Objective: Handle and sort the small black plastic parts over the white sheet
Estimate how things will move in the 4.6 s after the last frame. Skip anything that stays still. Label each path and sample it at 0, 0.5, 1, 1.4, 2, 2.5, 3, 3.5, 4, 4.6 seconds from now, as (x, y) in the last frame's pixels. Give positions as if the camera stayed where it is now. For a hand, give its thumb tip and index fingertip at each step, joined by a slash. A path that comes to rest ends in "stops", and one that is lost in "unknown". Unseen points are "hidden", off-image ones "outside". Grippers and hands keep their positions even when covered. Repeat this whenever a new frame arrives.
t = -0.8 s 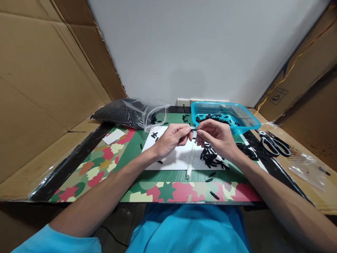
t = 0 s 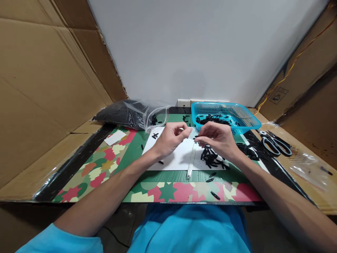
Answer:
left hand: (194, 131)/(186, 139) (195, 129)/(187, 139) (195, 127)/(188, 139) (194, 127)/(188, 139) (195, 128)/(189, 139) (195, 129)/(190, 139) (194, 129)/(186, 139) (186, 121)/(187, 128) (191, 122)/(196, 121) (199, 130)/(194, 138)
right hand: (195, 141)/(201, 138) (197, 137)/(198, 134) (197, 135)/(197, 134) (198, 134)/(196, 134) (197, 134)/(197, 135) (198, 134)/(197, 134) (197, 133)/(197, 133) (194, 137)/(193, 137) (189, 143)/(187, 145) (200, 127)/(200, 131)

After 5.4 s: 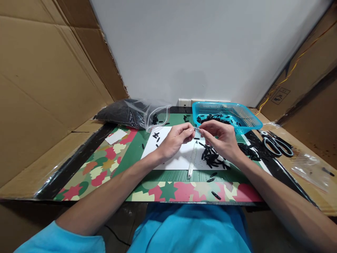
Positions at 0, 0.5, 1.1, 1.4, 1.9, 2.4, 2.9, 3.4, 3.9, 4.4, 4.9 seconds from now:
small black plastic part: hidden hidden hidden hidden hidden hidden hidden hidden hidden (185, 140) (191, 135)
left hand: (196, 128)/(191, 138) (196, 128)/(191, 138) (196, 127)/(184, 141) (198, 127)/(184, 140) (196, 127)/(186, 142) (196, 126)/(191, 142) (195, 128)/(191, 140) (195, 128)/(189, 140) (197, 128)/(189, 140) (188, 123)/(192, 129) (197, 130)/(197, 135)
right hand: (199, 131)/(199, 131) (199, 132)/(199, 131) (199, 132)/(199, 136) (200, 132)/(199, 135) (200, 133)/(199, 135) (200, 133)/(199, 135) (200, 132)/(199, 135) (199, 132)/(200, 137) (199, 133)/(198, 135) (213, 118)/(213, 117) (187, 141)/(189, 147)

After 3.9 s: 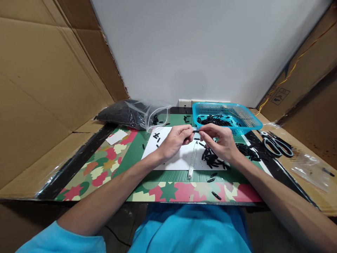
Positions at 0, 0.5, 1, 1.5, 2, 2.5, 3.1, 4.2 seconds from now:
small black plastic part: hidden (185, 141) (191, 135) (197, 130) (197, 128) stops
left hand: (197, 129)/(190, 140) (189, 124)/(192, 129) (197, 131)/(197, 135) (195, 129)/(194, 138) (196, 130)/(196, 138) (196, 130)/(196, 137) stops
right hand: (200, 134)/(199, 136) (213, 119)/(213, 117) (188, 142)/(189, 147) (202, 129)/(200, 132) (201, 129)/(200, 130) (202, 129)/(201, 130) (201, 129)/(201, 131) (198, 131)/(196, 131)

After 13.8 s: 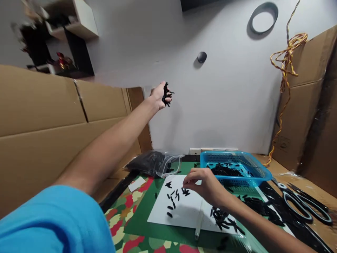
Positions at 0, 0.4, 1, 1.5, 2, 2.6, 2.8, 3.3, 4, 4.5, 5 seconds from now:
handful of black plastic parts: (165, 97) (188, 181) (195, 201) stops
right hand: (184, 185)/(183, 186) (212, 177)/(214, 176) (207, 189)/(211, 188) (207, 191)/(209, 187) (207, 189)/(210, 187) (209, 190)/(208, 184) (211, 187)/(209, 187) (213, 189)/(209, 191) (213, 180)/(216, 182) (209, 188)/(208, 185) (209, 186)/(211, 188)

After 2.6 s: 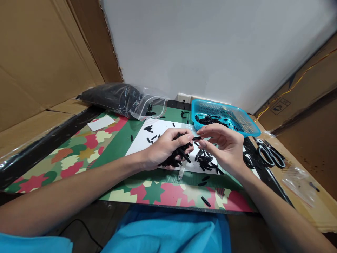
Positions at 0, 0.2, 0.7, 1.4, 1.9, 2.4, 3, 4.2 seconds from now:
right hand: (199, 142)/(200, 135) (201, 139)/(200, 139) (201, 140)/(198, 143) (207, 131)/(208, 134) (197, 139)/(197, 137) (197, 138)/(198, 140) (197, 138)/(198, 140) (197, 137)/(196, 141)

